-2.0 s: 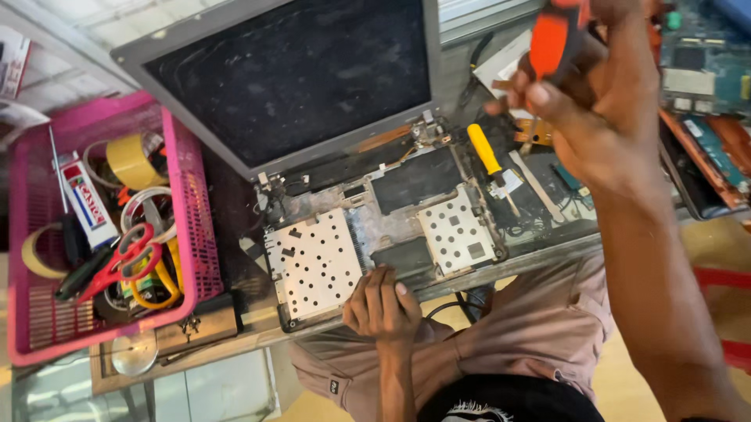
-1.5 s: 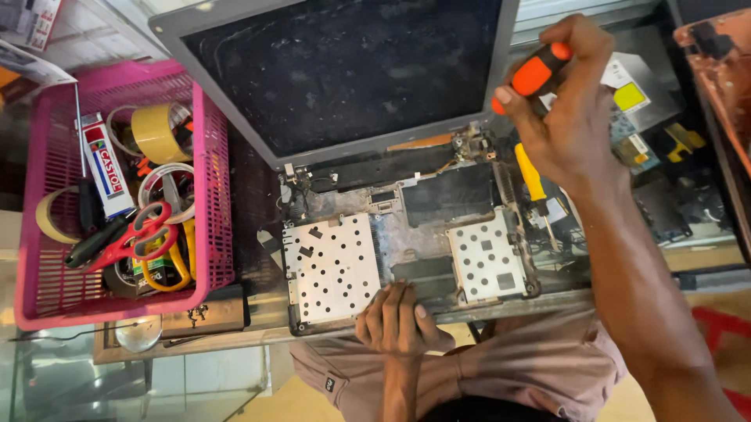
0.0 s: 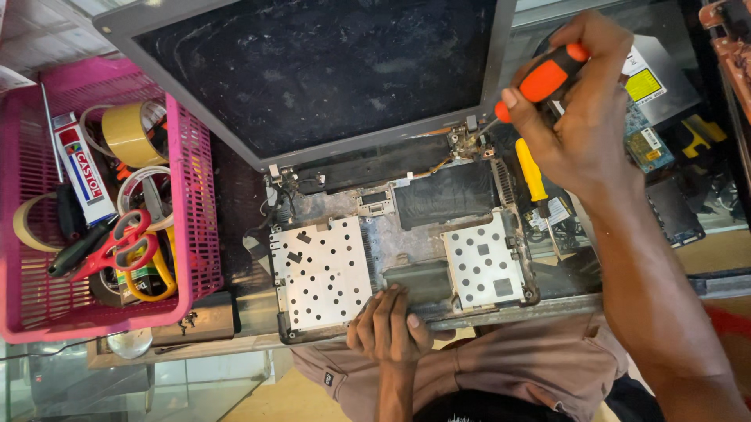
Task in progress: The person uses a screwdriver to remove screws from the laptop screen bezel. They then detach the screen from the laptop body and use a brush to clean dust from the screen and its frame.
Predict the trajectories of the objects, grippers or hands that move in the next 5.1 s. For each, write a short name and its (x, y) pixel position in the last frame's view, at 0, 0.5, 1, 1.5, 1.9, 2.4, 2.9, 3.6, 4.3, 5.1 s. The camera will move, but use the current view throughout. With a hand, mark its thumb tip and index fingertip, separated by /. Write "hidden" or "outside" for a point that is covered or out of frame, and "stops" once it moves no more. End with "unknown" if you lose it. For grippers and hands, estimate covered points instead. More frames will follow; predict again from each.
orange and black screwdriver: (534, 88) (484, 81) (475, 93) (479, 90) (479, 112) (478, 79) (469, 66) (477, 81) (497, 102) (497, 105)
grey partly disassembled laptop: (373, 166) (373, 166) (373, 166) (373, 166) (373, 166) (373, 166) (363, 175) (381, 180) (376, 177) (374, 223)
left hand: (410, 323)/(406, 296) (410, 325)/(406, 301) (408, 328)/(406, 304) (409, 334)/(407, 310) (408, 335)/(408, 310) (407, 331)/(407, 310) (441, 345)/(437, 343) (423, 313)/(422, 325) outside (356, 62)/(305, 106)
right hand: (508, 98)/(558, 53) (444, 74)/(545, 60) (515, 95)/(468, 97) (489, 100)/(458, 71) (477, 121)/(437, 65) (484, 97)/outside (463, 72)/(469, 55) (455, 33)/outside (451, 76)/outside (506, 101)/outside

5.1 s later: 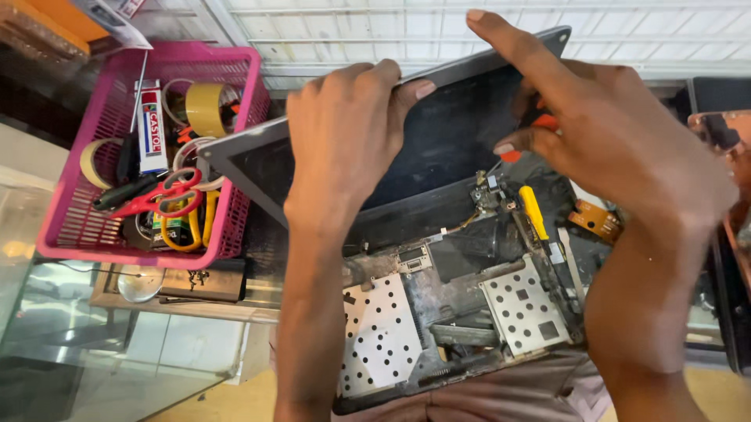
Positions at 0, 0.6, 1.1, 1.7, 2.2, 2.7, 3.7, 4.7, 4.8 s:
orange and black screwdriver: (526, 141) (515, 138) (506, 134) (504, 136) (507, 137) (505, 135) (503, 131) (548, 112) (533, 115)
grey partly disassembled laptop: (401, 223) (397, 191) stops
left hand: (428, 87)/(379, 111) (420, 49)/(391, 55) (416, 71)/(408, 35) (410, 80)/(410, 39) (408, 82)/(412, 33) (443, 129)/(456, 104) (497, 170)/(478, 170) (484, 165)/(481, 161) (491, 168)/(495, 155)
right hand: (533, 141)/(478, 27) (520, 140)/(510, 124) (517, 134)/(505, 125) (475, 129)/(501, 114) (492, 146)/(513, 133) (524, 161)/(502, 147) (517, 149)/(501, 134) (536, 106)/(560, 104) (526, 118)/(544, 108)

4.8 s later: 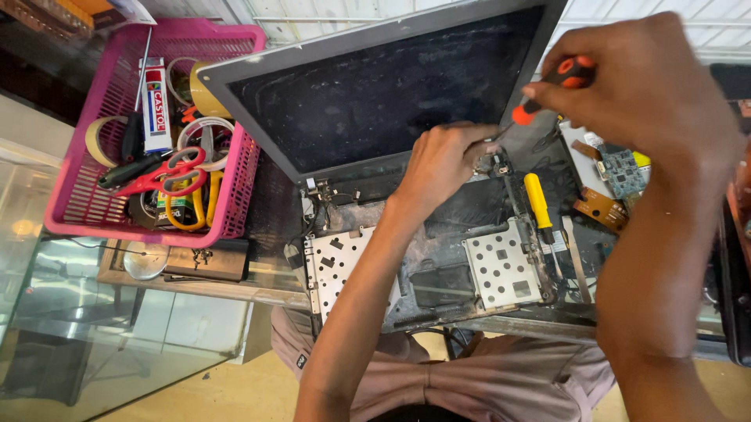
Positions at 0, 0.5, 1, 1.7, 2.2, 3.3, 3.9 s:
orange and black screwdriver: (542, 98) (522, 109) (518, 114) (511, 118) (504, 124) (504, 118) (507, 115)
left hand: (497, 153)/(502, 140) (492, 157)/(486, 155) (489, 157)/(496, 150) (485, 157)/(489, 156) (490, 155)/(499, 155) (495, 154)/(486, 159) (474, 168)/(480, 164)
right hand: (534, 101)/(554, 91) (510, 115)/(524, 109) (510, 125)/(514, 114) (505, 131)/(514, 114) (493, 117)/(514, 126) (513, 125)/(495, 100) (518, 130)/(500, 110)

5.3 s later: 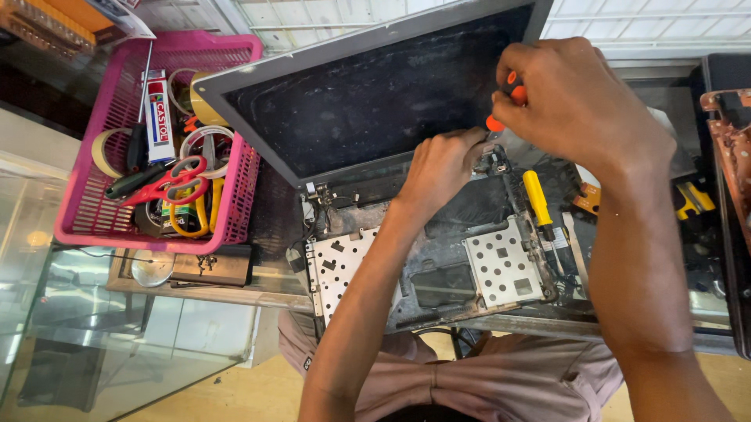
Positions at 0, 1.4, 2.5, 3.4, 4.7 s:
orange and black screwdriver: (503, 110) (509, 112) (501, 120) (545, 96) (527, 146)
left hand: (483, 155)/(483, 149) (463, 164)/(484, 152) (493, 153)/(487, 146) (469, 160)/(476, 159) (481, 130)/(483, 139)
right hand: (503, 102)/(508, 98) (503, 98)/(526, 99) (545, 132)/(489, 115) (554, 112)/(550, 84) (531, 159)/(522, 142)

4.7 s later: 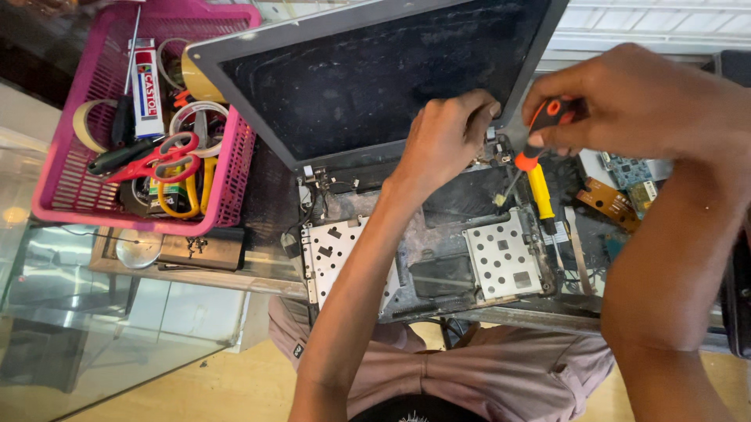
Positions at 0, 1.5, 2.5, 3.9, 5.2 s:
orange and black screwdriver: (537, 136) (386, 213) (368, 236) (374, 189) (321, 152)
left hand: (490, 117)/(491, 127) (327, 213)/(312, 184) (326, 211)/(323, 188) (303, 243)/(309, 183) (306, 225)/(314, 205)
right hand: (541, 150)/(532, 132) (394, 231)/(378, 208) (374, 249)/(362, 236) (372, 189)/(370, 178) (304, 145)/(318, 142)

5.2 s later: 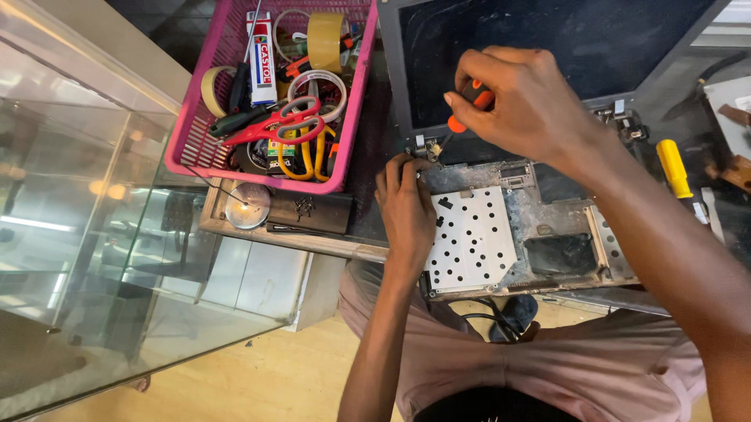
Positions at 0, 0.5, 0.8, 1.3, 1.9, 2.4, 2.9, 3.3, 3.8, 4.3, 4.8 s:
orange and black screwdriver: (468, 110) (470, 111) (462, 117) (443, 118) (438, 116) (443, 118) (450, 104) (473, 109) (459, 111) (472, 101) (529, 74)
grey partly disassembled laptop: (514, 140) (514, 140) (514, 140) (514, 140) (514, 140) (514, 140) (514, 140) (523, 138) (531, 138) stops
left hand: (417, 194)/(429, 173) (414, 185)/(423, 171) (413, 190)/(422, 174) (413, 187)/(424, 173) (415, 187)/(424, 174) (416, 190)/(425, 173) (436, 188)/(427, 167) (412, 186)/(419, 163) (445, 153)/(448, 142) (438, 176)/(431, 152) (457, 172)/(444, 146)
right hand: (451, 102)/(468, 99) (458, 103)/(470, 100) (459, 127)/(466, 121) (416, 118)/(469, 106) (425, 125)/(415, 106) (425, 146)/(440, 114) (438, 137)/(434, 99) (452, 138)/(466, 101) (493, 119)/(445, 105) (469, 116)/(466, 102) (526, 68)/(530, 62)

